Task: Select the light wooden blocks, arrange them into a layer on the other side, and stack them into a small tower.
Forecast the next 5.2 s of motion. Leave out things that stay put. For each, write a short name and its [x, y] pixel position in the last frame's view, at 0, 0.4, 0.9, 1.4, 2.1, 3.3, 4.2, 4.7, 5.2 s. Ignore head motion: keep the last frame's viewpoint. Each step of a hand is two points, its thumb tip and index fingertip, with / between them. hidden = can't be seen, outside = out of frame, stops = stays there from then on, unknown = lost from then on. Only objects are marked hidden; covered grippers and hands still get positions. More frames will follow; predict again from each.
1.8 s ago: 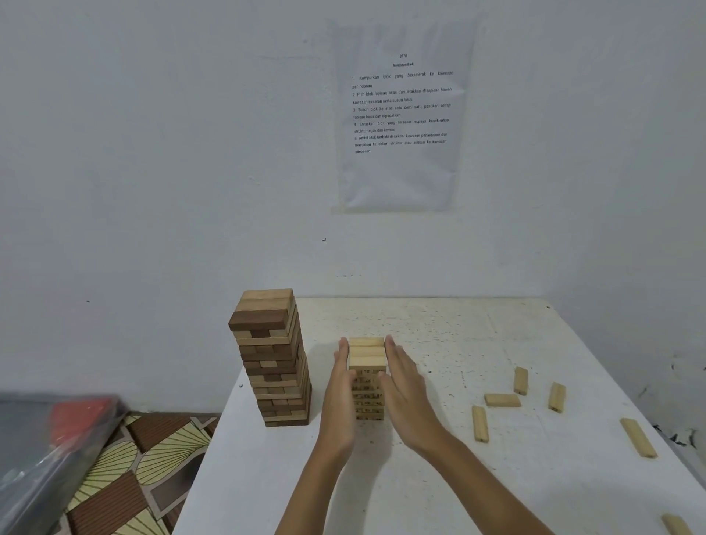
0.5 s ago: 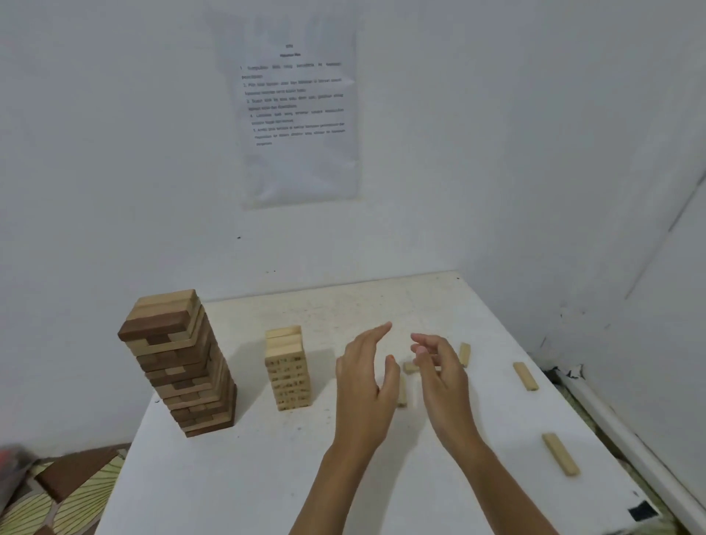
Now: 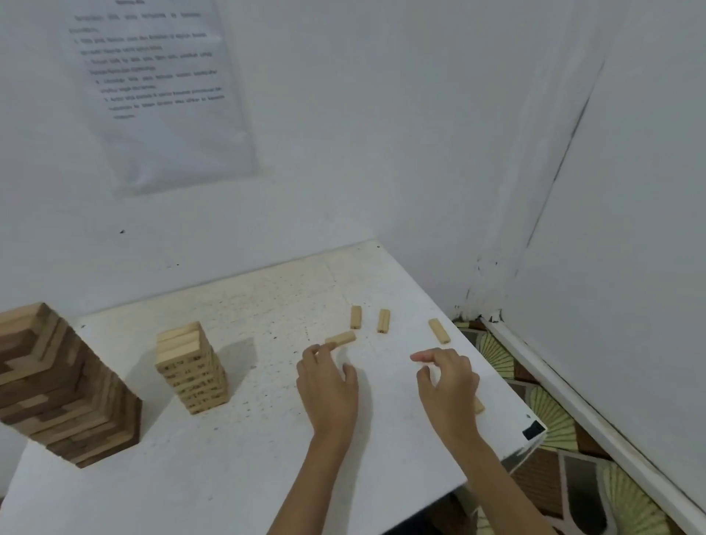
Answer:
light wooden block: [331, 358] [341, 349] [353, 337] [345, 337] [265, 400] [258, 427] [253, 428] [197, 397] [157, 356]
light wooden block: [384, 321] [384, 321] [384, 321] [383, 321] [296, 400] [273, 420] [267, 423] [215, 392] [175, 350]
light wooden block: [478, 405] [447, 374] [412, 339] [375, 361] [315, 394] [285, 412] [280, 419] [232, 387] [194, 345]
left hand: [345, 363]/[331, 345] [322, 371]/[317, 350] [355, 343]/[350, 323] [350, 343]/[349, 324] [270, 407]/[274, 381] [269, 453]/[243, 412] [267, 446]/[238, 417] [207, 419]/[170, 393] [166, 373]/[133, 349]
right hand: [424, 371]/[412, 359] [454, 391]/[445, 367] [408, 336]/[410, 317] [372, 330]/[383, 309] [289, 398]/[292, 379] [285, 440]/[270, 386] [270, 445]/[261, 389] [220, 417]/[215, 354] [183, 372]/[174, 321]

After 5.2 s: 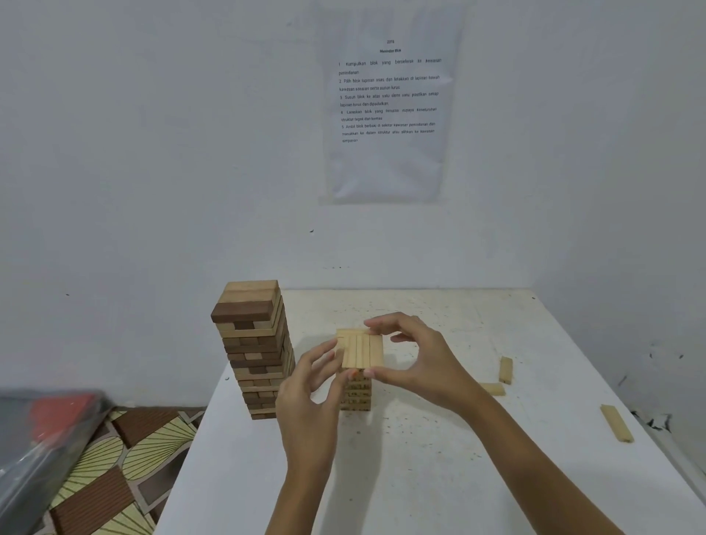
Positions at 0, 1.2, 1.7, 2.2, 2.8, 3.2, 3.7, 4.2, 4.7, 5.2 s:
light wooden block: [350, 352] [342, 338] stops
light wooden block: [363, 352] [354, 338] stops
light wooden block: [376, 352] [366, 338] stops
light wooden block: [492, 389] [492, 389] [492, 389] [492, 389] [492, 389] [495, 385] [491, 380] [462, 385] [423, 416] [387, 463]
light wooden block: [505, 370] [505, 370] [505, 370] [505, 370] [505, 370] [505, 370] [505, 370] [506, 371] [444, 415] [403, 450]
light wooden block: [617, 424] [617, 424] [617, 424] [617, 424] [615, 420] [614, 418] [570, 381] [518, 398] [462, 417] [426, 454]
left hand: [355, 370]/[341, 342] [327, 342]/[332, 327] [334, 345]/[333, 329] [374, 325]/[375, 305] [533, 365]/[543, 351] [514, 394]/[511, 374] [497, 378]/[504, 373] [461, 379]/[473, 371] [424, 402]/[427, 392] [381, 450]/[382, 435]
right hand: [365, 373]/[366, 325] [354, 356]/[355, 316] [356, 356]/[356, 316] [391, 330]/[387, 314] [552, 373]/[549, 363] [598, 421]/[601, 400] [557, 389]/[551, 361] [494, 380]/[507, 359] [441, 410]/[441, 393] [398, 443]/[411, 438]

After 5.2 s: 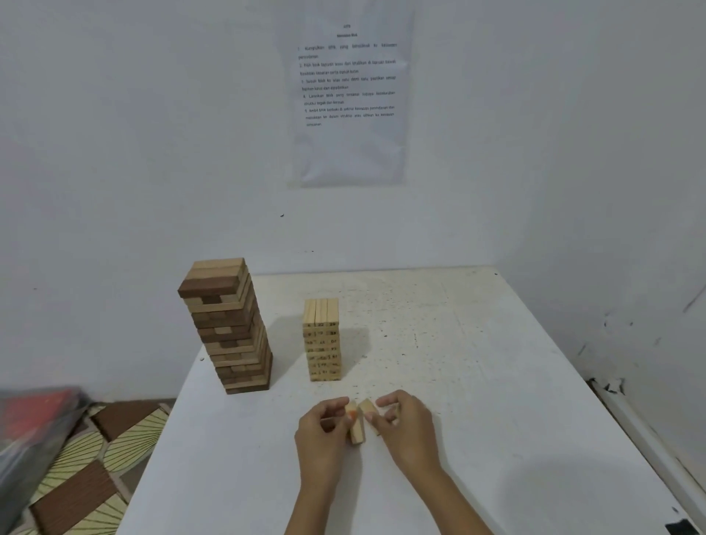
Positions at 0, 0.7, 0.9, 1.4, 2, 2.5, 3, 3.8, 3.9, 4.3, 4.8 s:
light wooden block: [355, 425] [363, 424] [365, 425] [370, 423] [371, 424] [371, 423] [370, 423] [364, 411] [358, 403] [331, 330] [323, 315]
light wooden block: [370, 413] [374, 415] [373, 416] [369, 410] [371, 411] [368, 410] [367, 411] [364, 398] [358, 389] [330, 318] [323, 304]
light wooden block: [390, 415] [382, 403] [380, 407] [368, 399] [371, 399] [365, 399] [366, 400] [362, 388] [357, 377] [330, 308] [322, 295]
left hand: [349, 413]/[349, 400] [353, 418]/[361, 394] [353, 421]/[361, 395] [354, 427]/[335, 380] [359, 435]/[345, 385] [358, 441]/[350, 408] [360, 437]/[346, 383] [352, 411]/[343, 373] [343, 400]/[339, 365] [309, 331]/[307, 302] [278, 307]/[295, 285]
right hand: [365, 407]/[377, 402] [383, 399]/[383, 397] [367, 432]/[376, 390] [380, 423]/[397, 379] [387, 423]/[396, 404] [372, 432]/[368, 411] [369, 429]/[366, 414] [363, 423]/[364, 389] [358, 413]/[357, 376] [329, 341]/[330, 304] [321, 321]/[318, 289]

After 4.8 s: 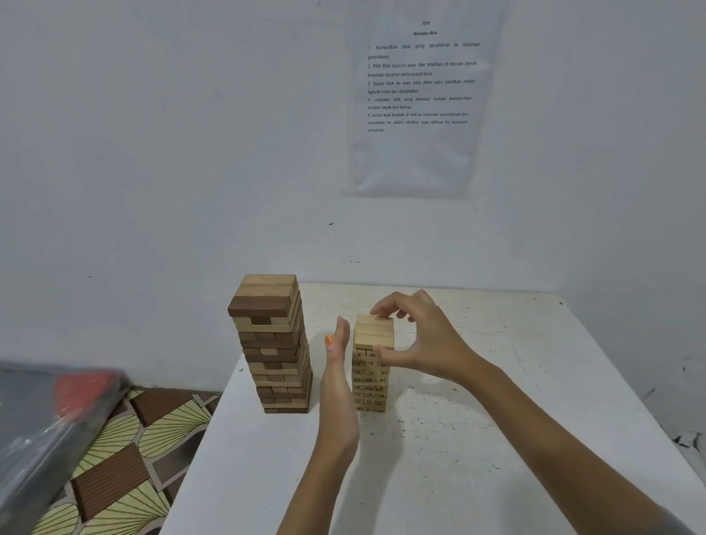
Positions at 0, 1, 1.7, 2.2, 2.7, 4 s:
light wooden block: [374, 342] [373, 344] [373, 344] [373, 344] [373, 344] [405, 326]
light wooden block: [374, 330] [373, 333] [373, 333] [373, 333] [373, 333] [404, 315]
light wooden block: [374, 320] [373, 323] [373, 323] [373, 323] [373, 323] [403, 307]
small light wooden block tower: [371, 372] [371, 372] [371, 372] [371, 372] [371, 372] [403, 350]
right hand: [374, 351]/[372, 315] [417, 327]/[416, 303] unknown

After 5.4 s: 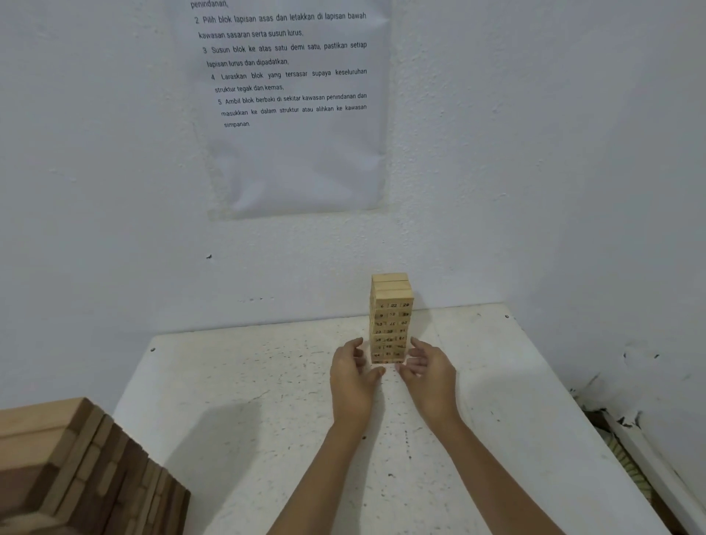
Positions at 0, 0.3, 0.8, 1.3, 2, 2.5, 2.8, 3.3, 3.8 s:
tall dark and light wooden block tower: [83, 480] [83, 480] [83, 480] [83, 480] [104, 485] [122, 466] [151, 443] [222, 392] [295, 342]
left hand: [382, 368]/[363, 340] [362, 405]/[356, 379] outside/[261, 516] outside outside outside/[128, 525] [170, 529]/[153, 501] [230, 473]/[216, 446] [293, 415]/[280, 390]
right hand: [400, 366]/[411, 339] [394, 406]/[397, 377] [287, 533]/[276, 515] outside/[181, 534] outside outside/[176, 520] [192, 528]/[200, 497] [250, 474]/[260, 441] [312, 415]/[318, 387]

